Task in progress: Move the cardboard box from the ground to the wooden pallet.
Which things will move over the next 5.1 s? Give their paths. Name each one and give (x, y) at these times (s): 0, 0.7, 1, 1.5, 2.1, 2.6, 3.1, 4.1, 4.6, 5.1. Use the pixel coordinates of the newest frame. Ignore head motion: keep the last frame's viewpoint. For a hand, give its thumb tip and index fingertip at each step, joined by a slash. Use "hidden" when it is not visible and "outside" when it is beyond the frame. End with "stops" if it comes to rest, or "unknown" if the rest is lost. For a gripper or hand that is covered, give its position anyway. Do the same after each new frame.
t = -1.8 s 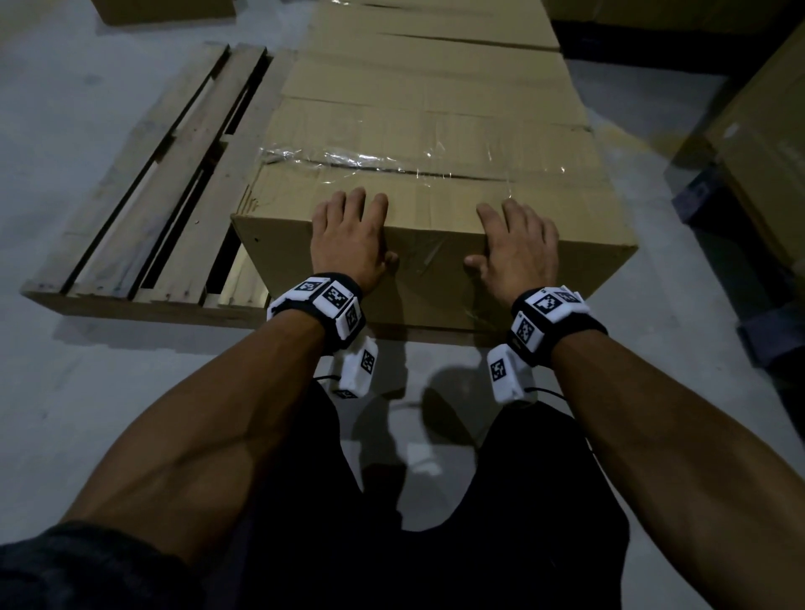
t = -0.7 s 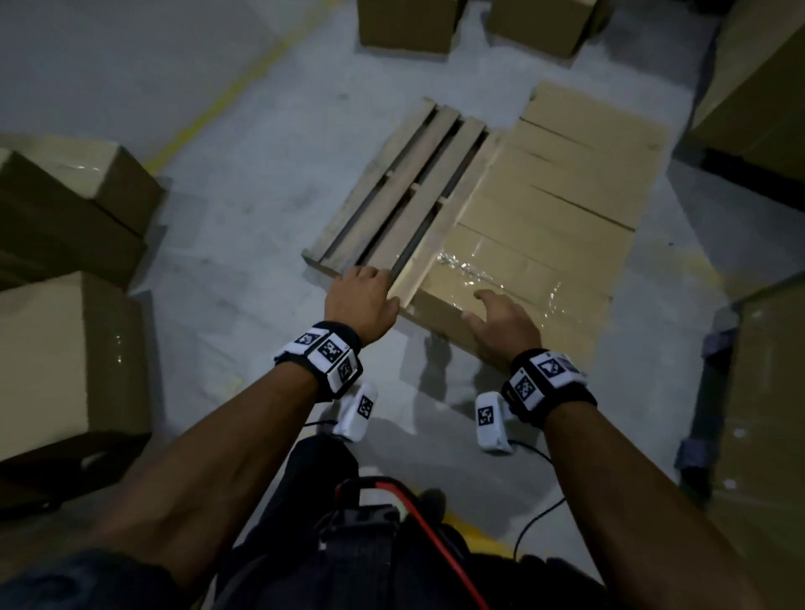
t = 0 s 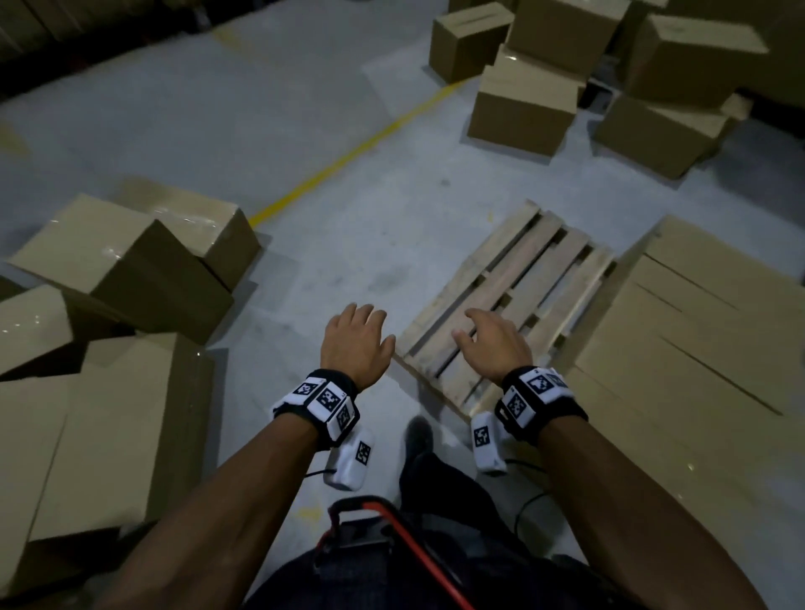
left hand: (388, 336)/(378, 318) (366, 139)/(355, 131) (381, 71)/(376, 66) (426, 15)/(423, 17) outside outside outside (529, 75)/(532, 76) (532, 80)/(543, 78) (540, 67)/(558, 60)
right hand: (457, 327)/(469, 309) (420, 137)/(429, 131) (426, 81)/(437, 80) (460, 35)/(473, 39) outside outside (568, 12)/(573, 25) (523, 105)/(522, 109) (525, 105)/(531, 123) (533, 82)/(545, 102)

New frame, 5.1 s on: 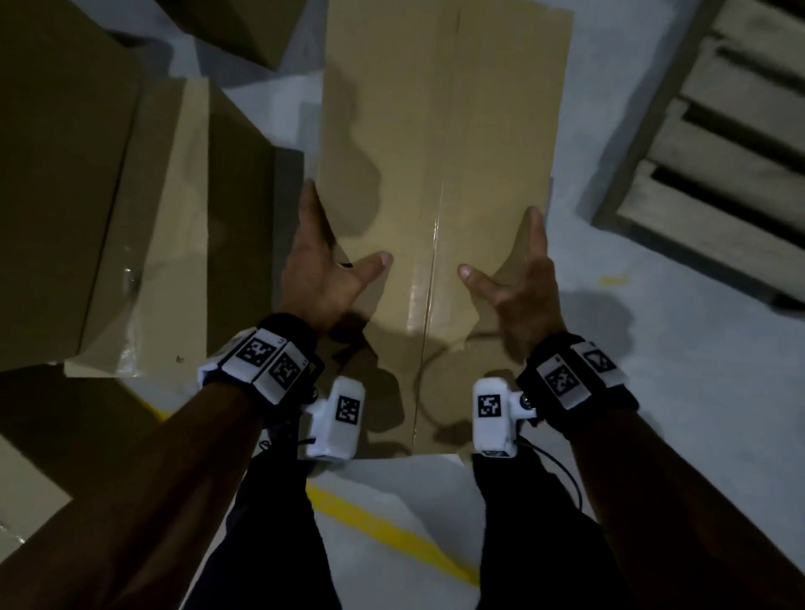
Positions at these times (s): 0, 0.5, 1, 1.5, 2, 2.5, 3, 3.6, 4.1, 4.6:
long cardboard box: (436, 226) outside hidden hidden hidden hidden hidden hidden outside outside

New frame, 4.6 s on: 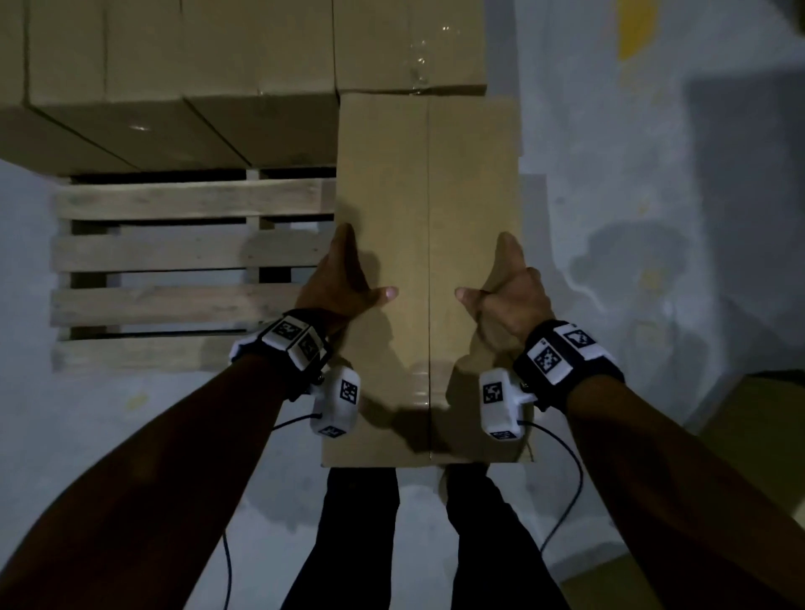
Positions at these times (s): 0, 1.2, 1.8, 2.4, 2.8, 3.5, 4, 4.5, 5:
long cardboard box: (429, 279) (416, 247) (416, 248) (416, 283) (419, 283) stops
left hand: (400, 291)/(347, 223) (387, 271)/(340, 218) (381, 305)/(355, 257) (392, 377)/(361, 332) (398, 376)/(366, 336) (394, 375)/(356, 336) (394, 371)/(357, 332) stops
right hand: (460, 291)/(513, 235) (441, 266)/(481, 218) (450, 311)/(486, 271) (456, 370)/(489, 332) (453, 367)/(486, 333) (452, 376)/(486, 340) (452, 374)/(485, 338) (456, 366)/(489, 331) (458, 369)/(488, 335)

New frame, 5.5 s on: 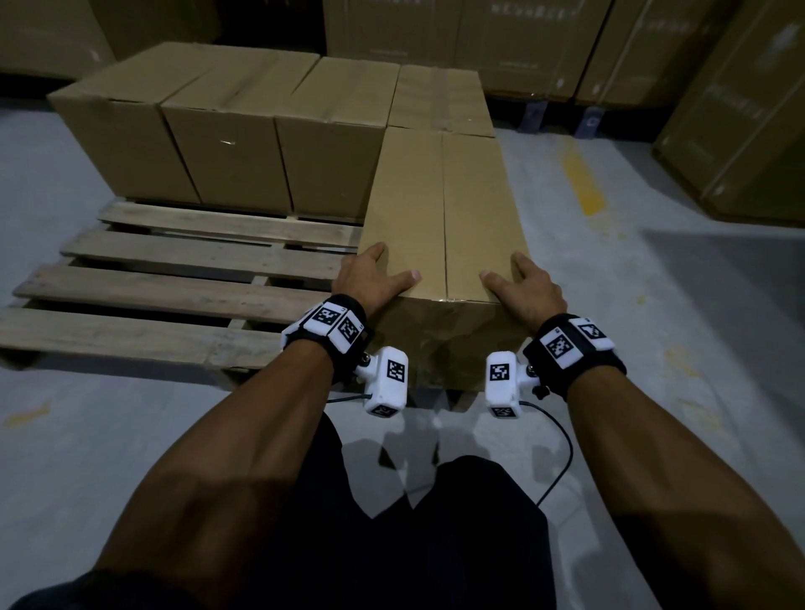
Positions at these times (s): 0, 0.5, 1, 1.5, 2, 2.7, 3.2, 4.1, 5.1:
long cardboard box: (445, 236) (445, 237) (444, 238) (443, 230) (443, 229) (427, 265) stops
left hand: (417, 271)/(379, 243) (424, 291)/(396, 251) (408, 308)/(405, 267) (407, 295)/(404, 257) (409, 298)/(403, 261) (392, 317)/(388, 276) unknown
right hand: (486, 270)/(518, 252) (481, 277)/(497, 271) (465, 302)/(484, 270) (460, 294)/(479, 266) (463, 297)/(479, 268) (510, 339)/(514, 312) unknown

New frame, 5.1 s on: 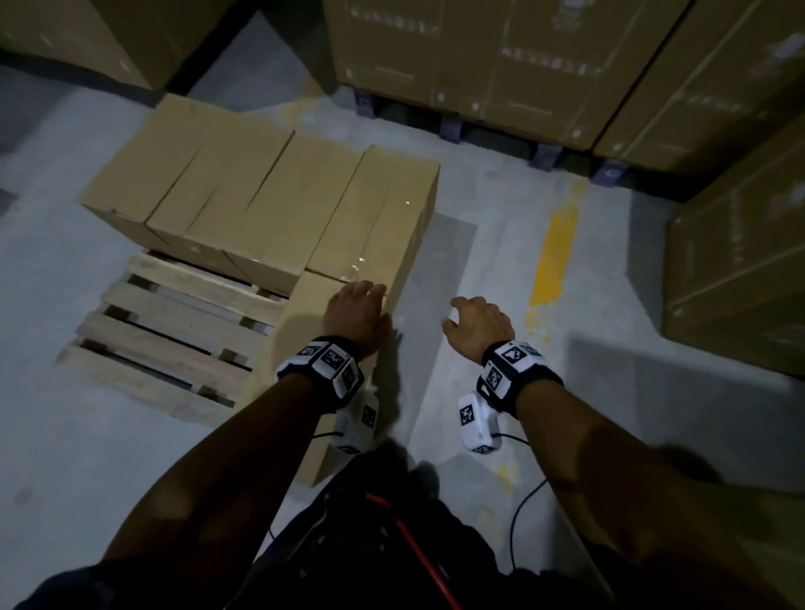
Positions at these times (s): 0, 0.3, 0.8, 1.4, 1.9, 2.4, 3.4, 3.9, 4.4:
left hand: (386, 318)/(380, 294) (384, 232)/(374, 216) (348, 175)/(329, 175) (369, 207)/(344, 214) (386, 230)/(352, 228) (383, 237)/(350, 234) (342, 238)/(319, 246) (387, 347)/(363, 371) outside
right hand: (445, 322)/(456, 304) (441, 224)/(448, 212) (405, 134)/(410, 129) (393, 158)/(397, 148) (387, 173)/(393, 158) (387, 176)/(392, 159) (343, 193)/(327, 190) (351, 288)/(320, 294) (320, 551)/(280, 565)

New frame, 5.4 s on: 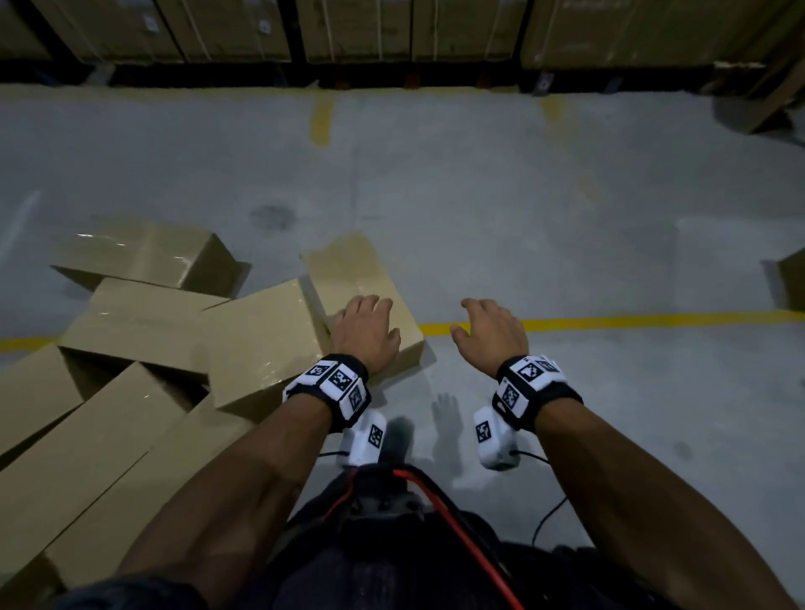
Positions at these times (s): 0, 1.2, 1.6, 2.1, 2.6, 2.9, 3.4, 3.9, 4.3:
cardboard box with shiny tape: (356, 287) (356, 287) (356, 287) (356, 287) (356, 287) (356, 287) (361, 341) (363, 332) (411, 330)
left hand: (393, 331)/(386, 304) (403, 95)/(384, 97) (363, 116)/(344, 125) (312, 183)/(306, 201) (337, 236)/(349, 252) (366, 265)/(384, 274) (372, 284)/(398, 297) (383, 280)/(412, 293) (437, 239)/(478, 252)
right hand: (456, 330)/(465, 306) (429, 74)/(421, 70) (365, 83)/(348, 82) (287, 156)/(267, 164) (293, 222)/(281, 241) (317, 257)/(305, 280) (345, 292)/(328, 321) (357, 281)/(345, 309) (403, 239)/(390, 271)

